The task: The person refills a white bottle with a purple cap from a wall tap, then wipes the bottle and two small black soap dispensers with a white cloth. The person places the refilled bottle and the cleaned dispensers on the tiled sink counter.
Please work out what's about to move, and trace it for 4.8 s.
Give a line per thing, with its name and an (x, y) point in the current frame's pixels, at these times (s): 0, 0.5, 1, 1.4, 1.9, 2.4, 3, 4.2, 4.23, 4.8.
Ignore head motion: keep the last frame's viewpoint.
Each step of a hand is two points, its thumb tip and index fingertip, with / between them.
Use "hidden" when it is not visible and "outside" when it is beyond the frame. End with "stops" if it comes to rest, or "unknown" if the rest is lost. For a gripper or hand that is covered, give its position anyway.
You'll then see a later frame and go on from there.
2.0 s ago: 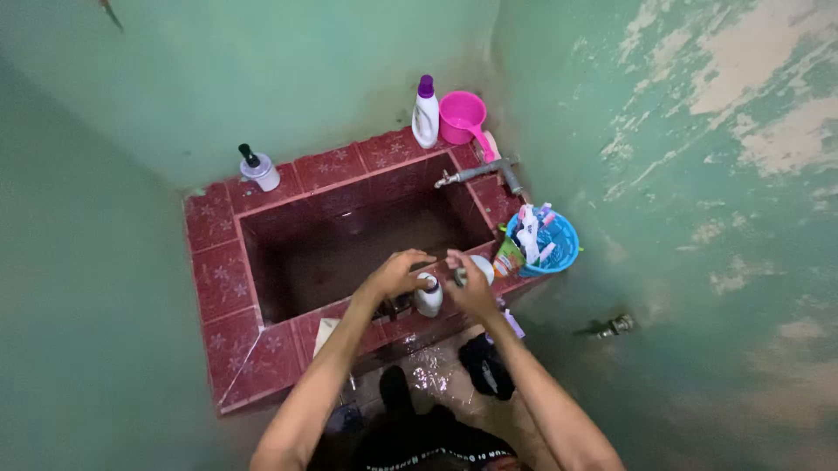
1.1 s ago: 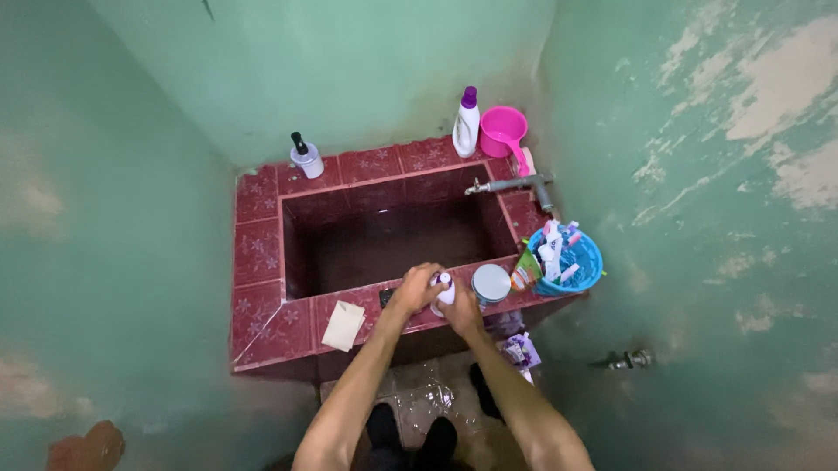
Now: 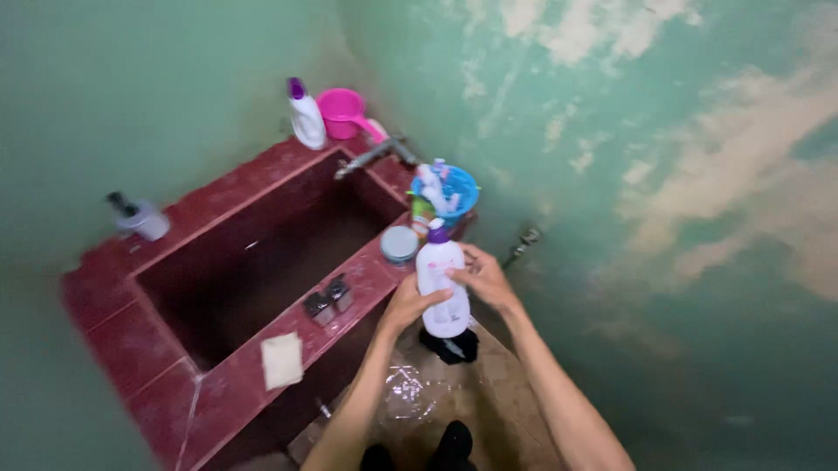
white bottle with purple cap: (443, 284) (478, 292) (484, 285) (500, 280) (506, 275) (504, 273) (489, 273) (503, 280) (504, 282) (519, 292)
left hand: (449, 294)/(449, 276) (484, 296)/(483, 286) (491, 289)/(488, 282) (506, 281)/(501, 272) (503, 265)/(505, 267) (518, 263)/(483, 246) (487, 262)/(483, 256) (498, 260)/(497, 254) (501, 261)/(499, 255) (504, 251)/(512, 250)
right hand: (449, 272)/(446, 246) (505, 272)/(513, 257) (518, 253)/(517, 245) (525, 249)/(520, 239) (506, 294)/(517, 281) (496, 297)/(510, 282) (486, 286)/(498, 254) (501, 298)/(499, 297) (502, 300)/(501, 297) (512, 316)/(518, 303)

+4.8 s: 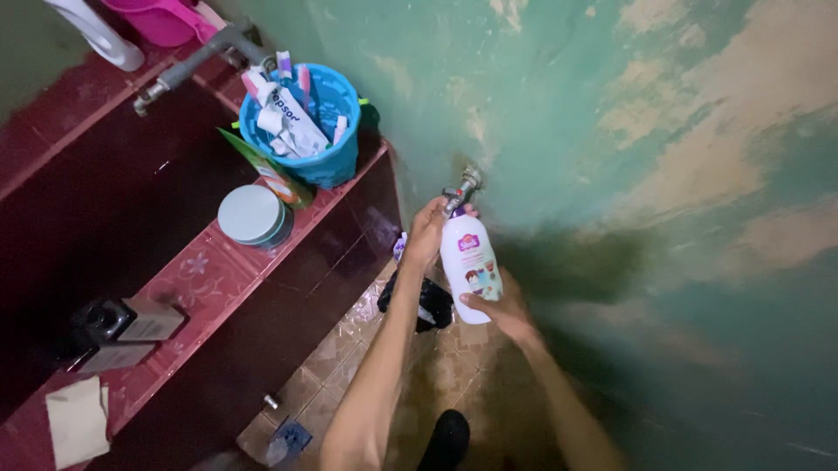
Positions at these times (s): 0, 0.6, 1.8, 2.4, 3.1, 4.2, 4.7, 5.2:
white bottle with purple cap: (470, 264) (461, 260) (417, 232) (419, 223) (439, 244) (414, 257) (333, 280) (239, 292)
small metal tap with handle: (463, 188) (463, 188) (463, 188) (463, 188) (463, 188) (471, 192) (477, 203) (477, 203)
left hand: (447, 202)/(459, 199) (447, 221)/(441, 209) (416, 222)/(390, 209) (420, 210)/(397, 199) (441, 236)/(440, 221) (426, 249)/(419, 226) (342, 286)/(321, 249) (253, 309)/(241, 259)
right hand: (463, 299)/(475, 274) (456, 289)/(464, 270) (483, 223)/(452, 214) (475, 215)/(452, 218) (448, 284)/(465, 260) (458, 215)/(479, 194) (340, 303)/(351, 245) (242, 314)/(248, 259)

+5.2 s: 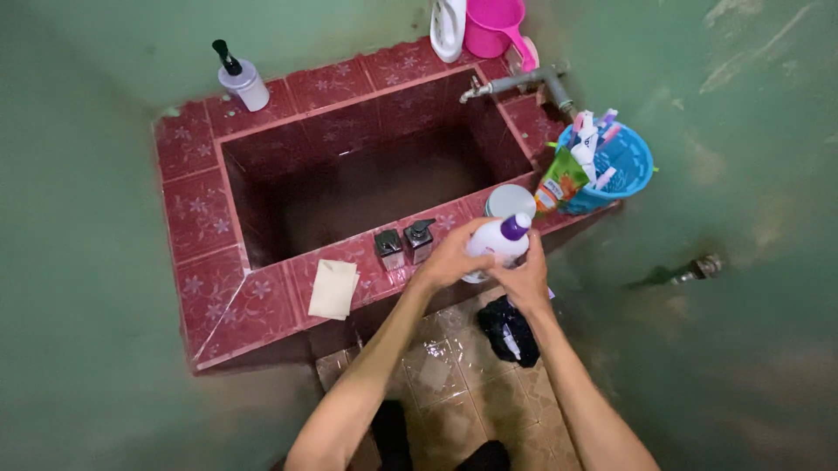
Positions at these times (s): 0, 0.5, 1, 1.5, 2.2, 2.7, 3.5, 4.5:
white bottle with purple cap: (495, 247) (470, 234) (476, 234) stops
small black soap dispenser: (389, 250) (389, 250) (396, 261) (399, 265) (290, 295) (261, 309) (265, 320) (284, 309)
small black soap dispenser: (419, 239) (419, 239) (419, 239) (419, 239) (383, 270) (302, 293) (315, 295) (315, 295)
folded white cloth: (333, 289) (333, 289) (333, 289) (333, 289) (333, 289) (333, 289) (330, 315) (450, 296)
left hand: (496, 265)/(500, 224) (417, 241)/(390, 186) (404, 286)/(386, 235) (407, 279)/(397, 255) (302, 307)/(286, 280) (271, 321)/(252, 294) (276, 336)/(235, 296) (449, 306)/(447, 289)
right hand: (483, 264)/(508, 227) (455, 245)/(491, 224) (459, 244)/(499, 225) (423, 282)/(451, 255) (370, 278)/(387, 259) (281, 305)/(308, 284) (310, 329)/(332, 290) (476, 289)/(473, 288)

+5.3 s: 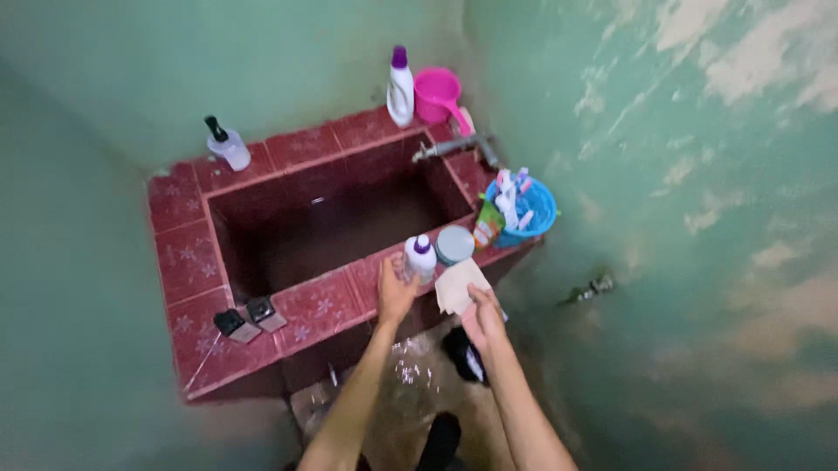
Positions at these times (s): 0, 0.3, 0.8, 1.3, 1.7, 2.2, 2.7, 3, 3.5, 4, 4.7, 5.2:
white bottle with purple cap: (419, 260) (416, 261) (410, 257) (412, 263) (376, 285) (370, 299) (384, 329) (385, 329) (359, 287) (381, 304) (393, 310) (396, 313)
folded white cloth: (461, 287) (468, 278) (471, 271) (467, 230) (376, 250) (435, 310) (375, 271) (385, 272) (388, 348) (388, 289) (386, 258) (382, 258)
left hand: (420, 273)/(404, 255) (440, 273)/(402, 251) (423, 266)/(403, 246) (412, 259)/(398, 241) (373, 273)/(366, 248) (365, 289)/(363, 268) (386, 312)/(381, 282) (387, 314)/(386, 288) (349, 276)/(348, 255) (377, 293)/(377, 267) (388, 295)/(381, 263) (386, 295)/(390, 274)
right hand: (470, 286)/(467, 277) (479, 273)/(478, 265) (483, 263)/(479, 259) (477, 233)/(482, 221) (388, 276)/(374, 251) (451, 312)/(447, 299) (386, 301)/(373, 268) (395, 291)/(392, 259) (395, 377)/(386, 344) (394, 325)/(384, 289) (387, 286)/(373, 252) (401, 318)/(415, 271)

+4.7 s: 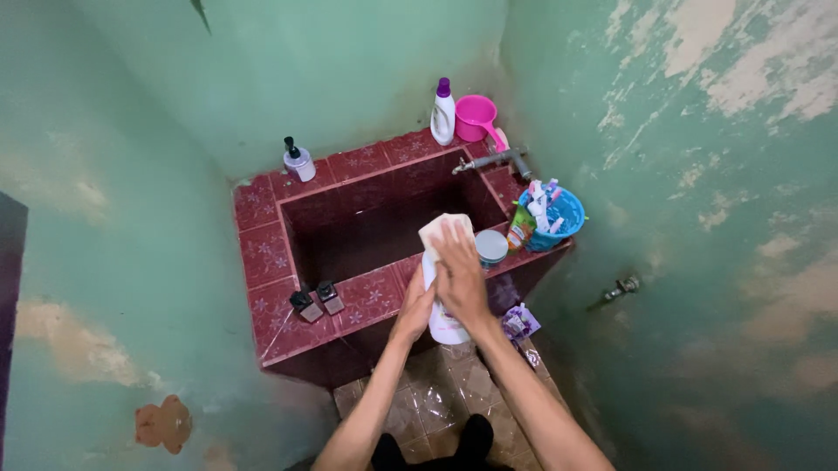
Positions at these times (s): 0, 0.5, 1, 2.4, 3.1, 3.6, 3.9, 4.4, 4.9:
white bottle with purple cap: (443, 290) (446, 292) (461, 298) (458, 292) (464, 288) (458, 311) (460, 302) (473, 269) (458, 284)
folded white cloth: (445, 237) (438, 241) (458, 249) (447, 244) (438, 262) (458, 244) (435, 247) (454, 281) (432, 255)
left hand: (440, 276)/(433, 250) (439, 275)/(441, 259) (434, 245)/(436, 234) (445, 261)/(443, 237) (449, 293)/(437, 261) (438, 251)/(451, 235) (431, 268)/(438, 247) (466, 315)/(456, 280) (428, 267)/(440, 250)
right hand: (443, 264)/(432, 235) (452, 294)/(463, 257) (458, 299)/(471, 266) (466, 286)/(466, 268) (467, 285)/(466, 261) (467, 306)/(458, 281) (469, 296)/(467, 270) (477, 269)/(483, 252) (461, 278)/(480, 245)

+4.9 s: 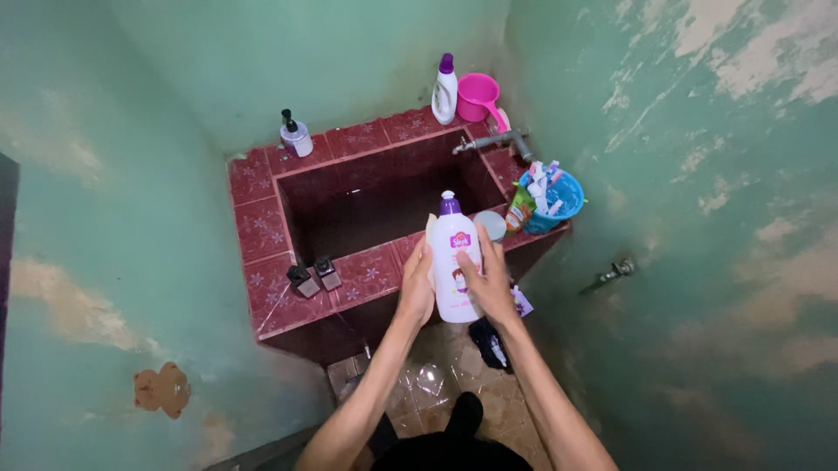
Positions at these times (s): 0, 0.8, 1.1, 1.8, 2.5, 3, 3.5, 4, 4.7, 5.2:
white bottle with purple cap: (456, 263) (459, 288) (465, 279) (469, 270) (486, 249) (471, 267) (454, 297) (474, 253) (458, 275) (444, 300)
folded white cloth: (431, 233) (459, 212) (443, 207) (451, 217) (447, 264) (453, 223) (458, 214) (421, 279) (433, 219) (453, 222)
left hand: (426, 245)/(439, 229) (453, 215)/(461, 200) (434, 207)/(434, 193) (456, 235)/(449, 205) (451, 289)/(441, 259) (458, 252)/(449, 215) (448, 221)/(463, 205) (412, 277)/(421, 259) (425, 222)/(438, 209) (442, 211)/(456, 228)
right hand: (459, 257)/(479, 225) (466, 277)/(436, 270) (479, 265)/(446, 265) (486, 258)/(462, 252) (494, 235)/(485, 226) (473, 257)/(464, 246) (456, 283)/(449, 273) (485, 241)/(482, 230) (460, 268)/(459, 248) (442, 291)/(439, 265)

